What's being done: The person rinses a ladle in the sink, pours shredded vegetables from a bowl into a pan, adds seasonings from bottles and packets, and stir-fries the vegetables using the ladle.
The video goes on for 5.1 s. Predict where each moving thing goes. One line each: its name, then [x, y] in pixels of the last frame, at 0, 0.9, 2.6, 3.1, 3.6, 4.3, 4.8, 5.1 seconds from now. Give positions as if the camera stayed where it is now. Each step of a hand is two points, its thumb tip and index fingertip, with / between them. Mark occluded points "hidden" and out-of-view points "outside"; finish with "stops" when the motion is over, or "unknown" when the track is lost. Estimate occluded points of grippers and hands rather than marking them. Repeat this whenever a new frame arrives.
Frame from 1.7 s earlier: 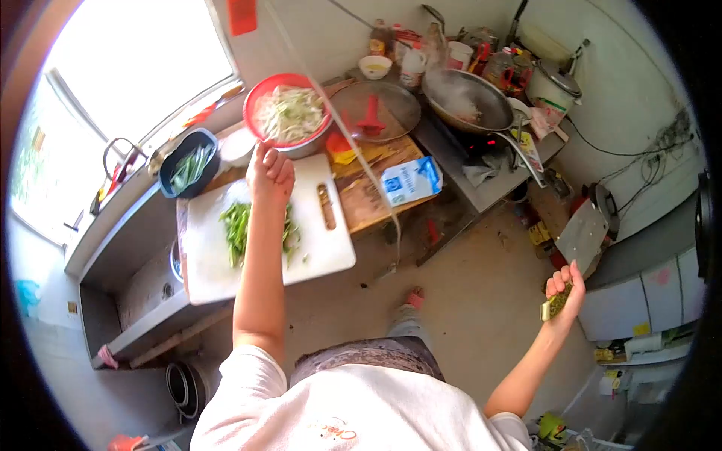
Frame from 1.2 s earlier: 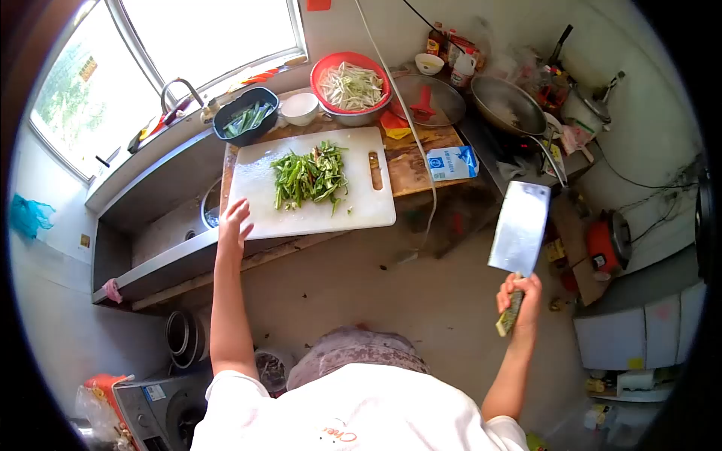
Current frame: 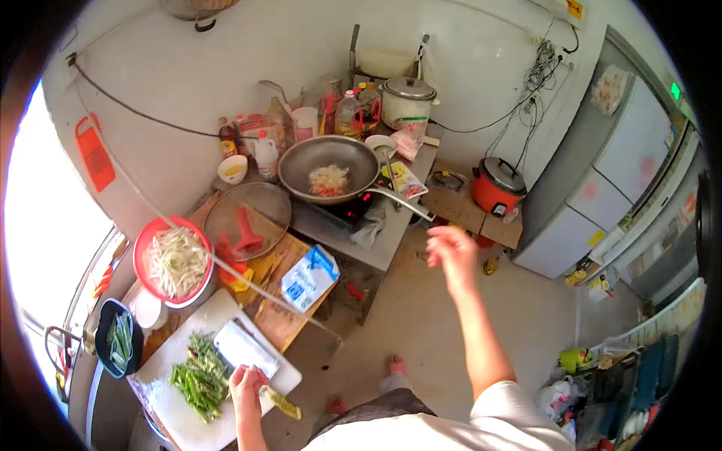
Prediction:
steel ladle: [390, 171] [419, 125] [127, 437] [110, 411] [111, 415] [101, 399] [112, 404] [133, 412]
left hand: [252, 367]/[253, 376] [326, 306]/[329, 314] [111, 422]/[114, 416] [101, 394]/[98, 392] [95, 390]/[94, 385] [100, 396]/[104, 394] [111, 393]/[112, 391] [114, 393]/[113, 390]
right hand: [434, 240]/[430, 234] [415, 146]/[414, 146] [77, 325]/[78, 325] [107, 431]/[108, 429] [112, 439]/[112, 426] [116, 416]/[105, 406] [104, 411]/[104, 408] [86, 394]/[86, 396]

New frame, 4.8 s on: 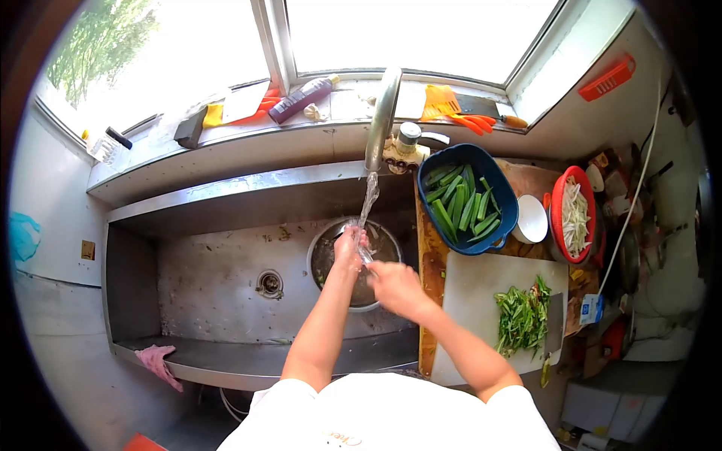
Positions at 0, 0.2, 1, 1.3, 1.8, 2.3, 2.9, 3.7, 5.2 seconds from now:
steel ladle: [364, 255] [375, 276] [364, 284] [369, 269] [369, 288] [486, 362] [559, 449] [643, 351] [653, 341]
red plastic colander: [573, 214] [573, 214] [573, 214] [573, 214] [573, 214] [573, 214] [573, 214] [575, 224] [616, 225]
pale shredded vegetables: [575, 216] [575, 216] [575, 216] [575, 216] [575, 216] [575, 216] [575, 216] [572, 225] [606, 217]
left hand: [348, 226]/[359, 228] [361, 233]/[364, 230] [362, 253]/[345, 238] [358, 267]/[358, 252] [256, 292]/[265, 277] [328, 289]/[322, 281] [550, 278]/[542, 269] [561, 229]/[558, 227] [605, 239]/[596, 229]
right hand: [376, 272]/[376, 266] [355, 225]/[348, 226] [393, 240]/[400, 216] [373, 309]/[371, 273] [392, 345]/[388, 318] [474, 397]/[480, 363] [564, 437]/[561, 442] [632, 364]/[634, 358] [647, 347]/[647, 343]

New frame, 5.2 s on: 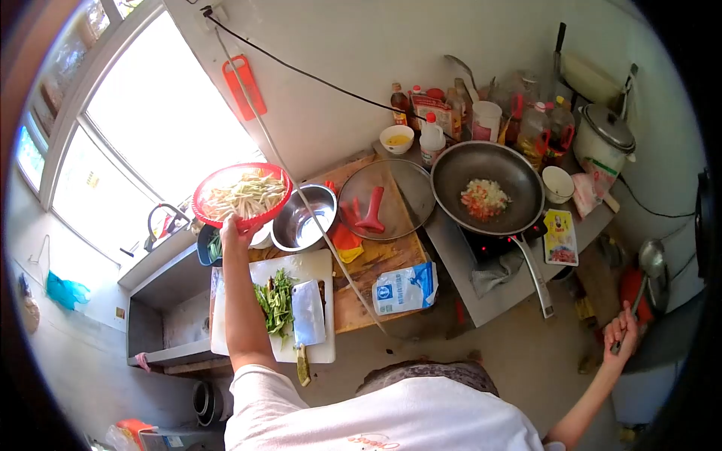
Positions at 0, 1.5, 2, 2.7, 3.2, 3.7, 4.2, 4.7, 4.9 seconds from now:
steel ladle: [642, 288] [579, 201] [567, 202] [560, 176] [536, 181] [515, 184] [550, 197] [524, 205] [532, 197]
red plastic colander: [243, 196] [494, 134] [524, 165] [495, 147] [355, 125] [256, 211] [296, 212] stops
pale shredded vegetables: [245, 196] [516, 183] [505, 178] stops
left hand: [236, 215]/[240, 212] [467, 170]/[464, 139] [481, 171]/[494, 138] [451, 164]/[453, 133] [351, 184]/[345, 174] [258, 227]/[263, 228] [334, 253]/[338, 258] [530, 267]/[535, 270] [499, 271]/[513, 273]
right hand: [630, 309]/[627, 300] [587, 240]/[580, 229] [584, 225]/[575, 207] [583, 207]/[577, 196] [552, 209]/[549, 196] [537, 205]/[529, 194] [588, 233]/[580, 214] [550, 240]/[544, 227] [556, 225]/[551, 210]

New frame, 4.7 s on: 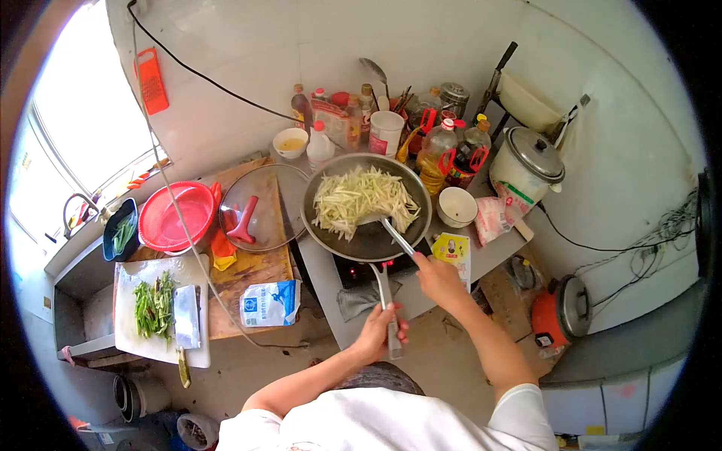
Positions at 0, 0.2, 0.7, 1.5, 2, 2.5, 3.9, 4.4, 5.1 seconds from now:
steel ladle: [395, 235] [401, 229] [398, 215] [386, 197] [417, 244] [399, 184] [396, 217] [408, 246] [396, 201]
left hand: [391, 304]/[400, 306] [352, 305]/[371, 307] [337, 301]/[352, 305] [331, 297]/[343, 298] [332, 297]/[347, 299] [338, 304]/[348, 308] [348, 305]/[352, 296] stops
right hand: [422, 276]/[417, 261] [428, 263]/[424, 245] [420, 253]/[419, 237] [418, 218]/[412, 209] [451, 275]/[443, 256] [414, 213]/[413, 197] [436, 246]/[429, 231] [447, 273]/[438, 257] [424, 230]/[420, 217]

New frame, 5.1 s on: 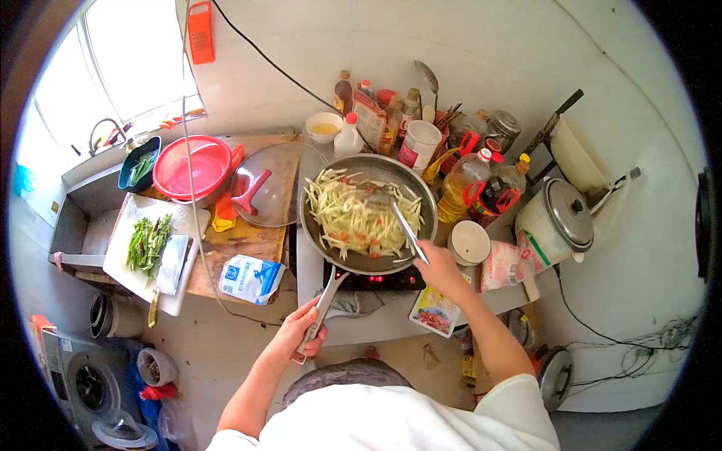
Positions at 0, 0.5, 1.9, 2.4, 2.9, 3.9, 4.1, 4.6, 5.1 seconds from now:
steel ladle: [402, 220] [374, 187] [404, 196] [432, 249] [403, 255] [417, 271] stops
yellow seasoning bag: [438, 166] [438, 166] [438, 166] [438, 166] [438, 166] [442, 163] [453, 146] [462, 142] [446, 201]
left hand: [316, 309]/[323, 297] [313, 308]/[320, 297] [318, 310]/[323, 297] [317, 309]/[324, 296] [322, 311]/[330, 302] [329, 315]/[331, 305] [328, 315]/[331, 306] [391, 237]/[375, 201] [446, 240]/[446, 226]
right hand: [420, 260]/[421, 244] [390, 222]/[388, 210] [418, 215]/[415, 203] [464, 290]/[457, 266] [419, 297]/[419, 280] [453, 140]/[454, 140] [462, 126]/[462, 127] [488, 108]/[488, 106] [465, 228]/[452, 198]

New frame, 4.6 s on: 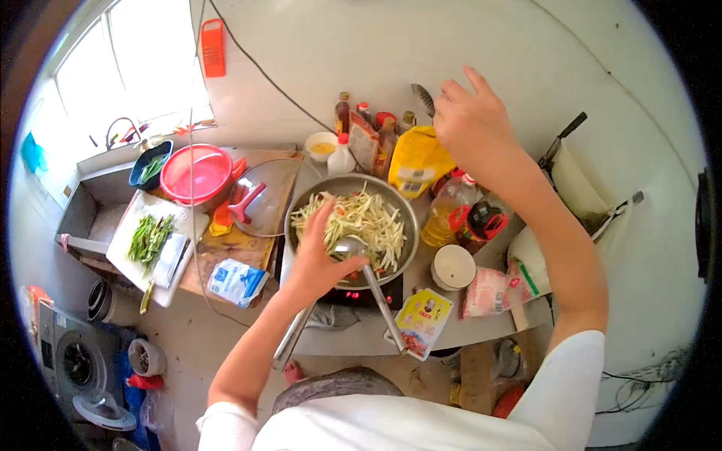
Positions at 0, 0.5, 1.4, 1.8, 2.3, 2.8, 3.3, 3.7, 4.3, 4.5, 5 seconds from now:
steel ladle: [375, 288] [375, 288] [332, 263] [330, 289] [321, 263] [344, 284] [329, 286] [293, 283] [291, 274] [294, 280] [296, 281]
yellow seasoning bag: [420, 161] [409, 223] [418, 208] [405, 210] [400, 194] [394, 220] [400, 216] [388, 209] [396, 209] [390, 213] [412, 218]
left hand: [352, 252]/[338, 217] [400, 258]/[408, 246] [338, 298]/[337, 284] [326, 308]/[329, 302] [324, 277]/[327, 272] [352, 310]/[349, 295] [314, 333]/[311, 314] [277, 330]/[276, 312] [275, 324]/[275, 307] [274, 329]/[274, 311] [277, 329]/[278, 311]
right hand: [445, 126]/[447, 125] [417, 246]/[410, 217] [438, 202]/[442, 205] [417, 199]/[425, 201] [399, 194]/[420, 198] [396, 208]/[418, 211] [401, 208]/[421, 212] [392, 196]/[411, 200] [401, 204]/[420, 209] [395, 203]/[413, 207] [411, 208]/[429, 212]

